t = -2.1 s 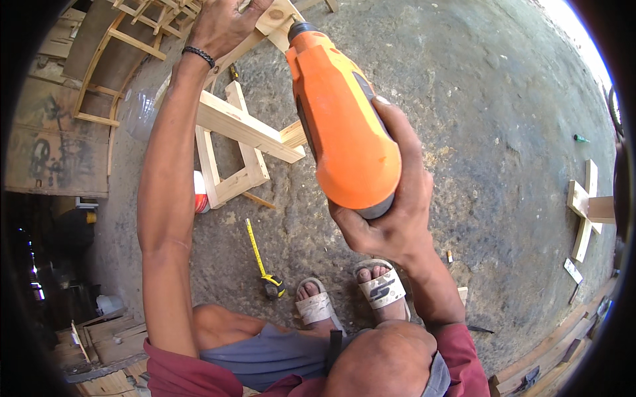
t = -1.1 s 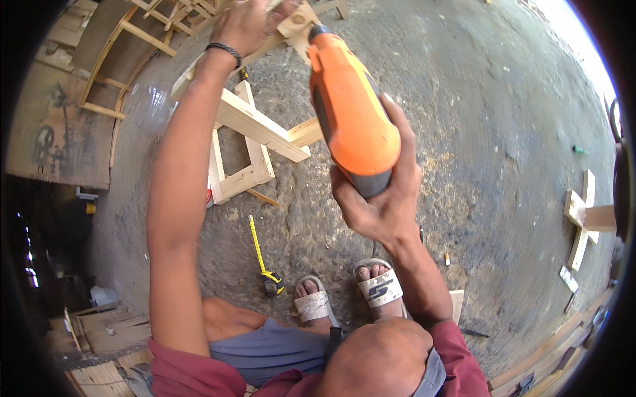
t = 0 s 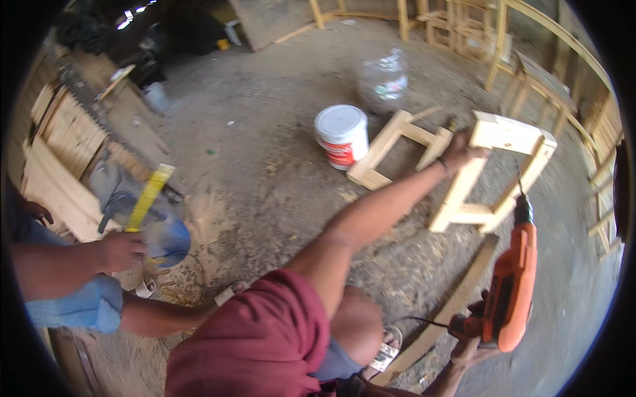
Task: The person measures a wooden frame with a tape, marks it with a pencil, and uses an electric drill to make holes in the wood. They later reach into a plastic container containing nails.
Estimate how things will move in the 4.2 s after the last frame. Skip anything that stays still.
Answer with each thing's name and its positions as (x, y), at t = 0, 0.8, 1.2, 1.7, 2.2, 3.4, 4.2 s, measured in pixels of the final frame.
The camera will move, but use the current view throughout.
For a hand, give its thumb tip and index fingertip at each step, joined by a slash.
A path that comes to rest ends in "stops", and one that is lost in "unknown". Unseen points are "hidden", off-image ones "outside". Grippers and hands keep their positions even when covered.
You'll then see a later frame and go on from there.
orange electric drill: (510, 283) (462, 235) (462, 235) (458, 237) (460, 238) (448, 229) (453, 231)
wooden frame with two crossbars: (492, 174) (472, 170) (474, 169) (479, 170) (478, 170) (480, 176) (479, 178)
left hand: (488, 154)/(487, 134) (459, 146)/(457, 133) (459, 148)/(459, 134) (460, 147)/(460, 138) (460, 147)/(460, 139) (464, 152)/(461, 136) (457, 153)/(456, 140)
right hand: (468, 320)/(486, 299) (432, 281)/(473, 255) (427, 281)/(457, 254) (425, 283)/(462, 255) (429, 282)/(462, 254) (416, 274)/(463, 239) (425, 268)/(468, 236)

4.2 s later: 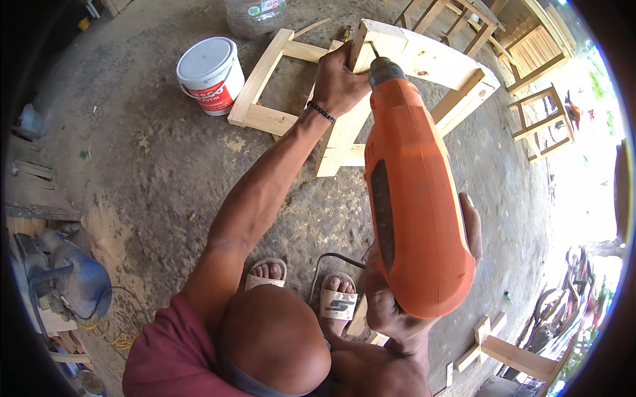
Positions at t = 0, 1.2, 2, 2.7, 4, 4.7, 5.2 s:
orange electric drill: (415, 194) (405, 195) (403, 197) (404, 198) (415, 192) (390, 164) (385, 167)
left hand: (379, 67)/(377, 51) (385, 75)/(380, 54) (381, 75)/(371, 59) (377, 73)/(374, 58) (383, 78)/(369, 61) (375, 84)/(373, 73) (383, 87)/(374, 72)
right hand: (382, 250)/(442, 202) (362, 269)/(428, 218) (370, 259)/(439, 220) (368, 257)/(442, 219) (378, 265)/(450, 203) (369, 229)/(423, 174) (354, 238)/(426, 178)

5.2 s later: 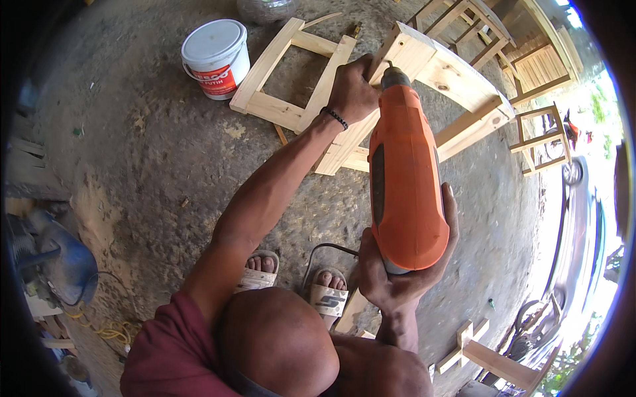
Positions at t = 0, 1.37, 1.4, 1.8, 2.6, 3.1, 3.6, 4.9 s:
orange electric drill: (407, 177) (341, 240) (342, 235) (333, 216) (324, 220) stops
wooden frame with two crossbars: (422, 102) (403, 123) (405, 124) (418, 142) (338, 215) (324, 211) (324, 213) (328, 206)
thin dark metal rod: hidden hidden hidden hidden hidden hidden (393, 245) (383, 189)
left hand: (394, 87)/(386, 72) (455, 69)/(440, 112) (456, 73)/(440, 112) (473, 110)/(453, 146) (324, 296)/(347, 254) (297, 291)/(324, 256) (291, 284)/(315, 258) (263, 130)/(287, 102)
right hand: (362, 241)/(438, 188) (347, 244)/(325, 237) (347, 240)/(325, 232) (334, 218)/(318, 212) (355, 245)/(361, 239) (366, 244)/(372, 237) (402, 250)/(401, 249) (387, 199)/(382, 200)

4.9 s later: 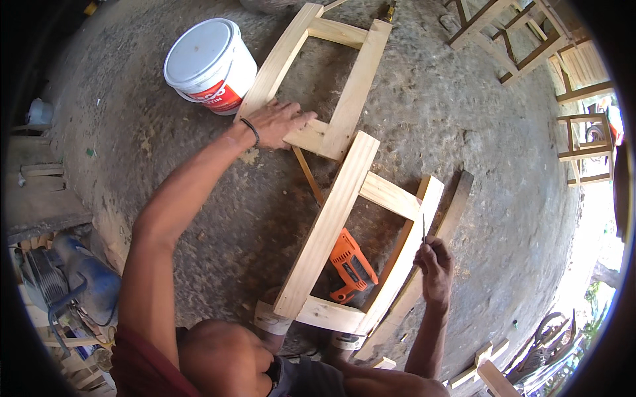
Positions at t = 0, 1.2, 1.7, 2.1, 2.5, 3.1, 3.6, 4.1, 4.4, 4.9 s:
wooden frame with two crossbars: (318, 79) (485, 101) (492, 124) (499, 154) (504, 193) (458, 125) (452, 120) (451, 119) (447, 120) (444, 121)
thin dark metal rod: (424, 230) (458, 171) (451, 146) (449, 142) stops
left hand: (284, 149)/(311, 112) (547, 106)/(536, 63) unknown
right hand: (427, 245)/(421, 243) (469, 184)/(469, 178) (460, 166)/(463, 158) (462, 161)/(463, 152) (460, 159)/(461, 151) (463, 161)/(463, 149) (469, 170)/(474, 162) (462, 161)/(466, 157) stops

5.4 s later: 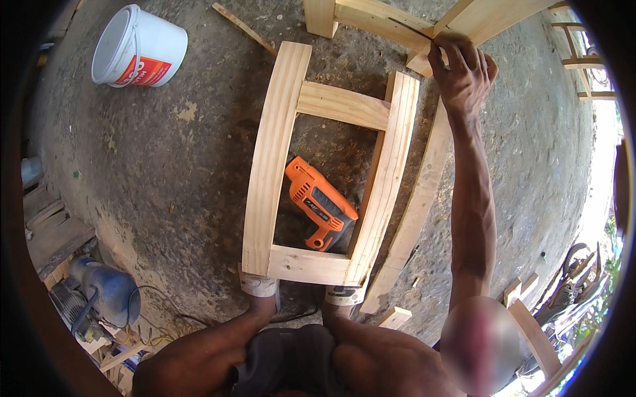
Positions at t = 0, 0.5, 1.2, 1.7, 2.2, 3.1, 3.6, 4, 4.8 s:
thin dark metal rod: (410, 29) (411, 28) (411, 28) (412, 29) (411, 29) (412, 28) (411, 28) (415, 31) (370, 117)
right hand: (435, 45)/(439, 44) (434, 45)/(437, 42) (434, 46)/(438, 43) (435, 47)/(438, 43) (437, 45)/(441, 44) (435, 44)/(440, 43) (434, 44)/(439, 42) (436, 50)/(440, 48) (394, 129)/(394, 122)

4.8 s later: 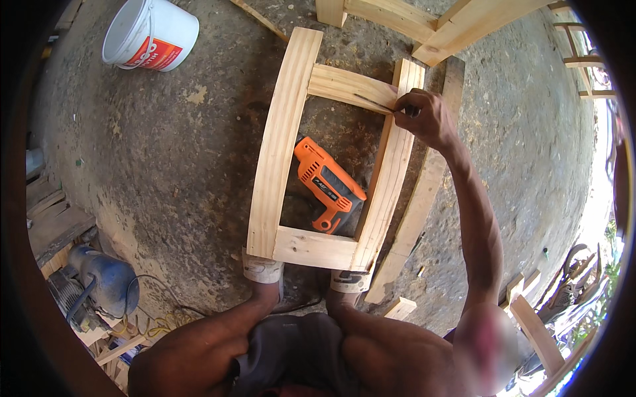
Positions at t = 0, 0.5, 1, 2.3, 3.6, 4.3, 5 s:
wooden frame with two crossbars: (399, 7) (400, 8) (399, 11) hidden (293, 41) stops
left hand: (276, 255)/(272, 244) (293, 286)/(288, 273) (314, 311)/(308, 296) outside (344, 95)/(347, 80) (343, 95)/(345, 83) (343, 98)/(346, 92)

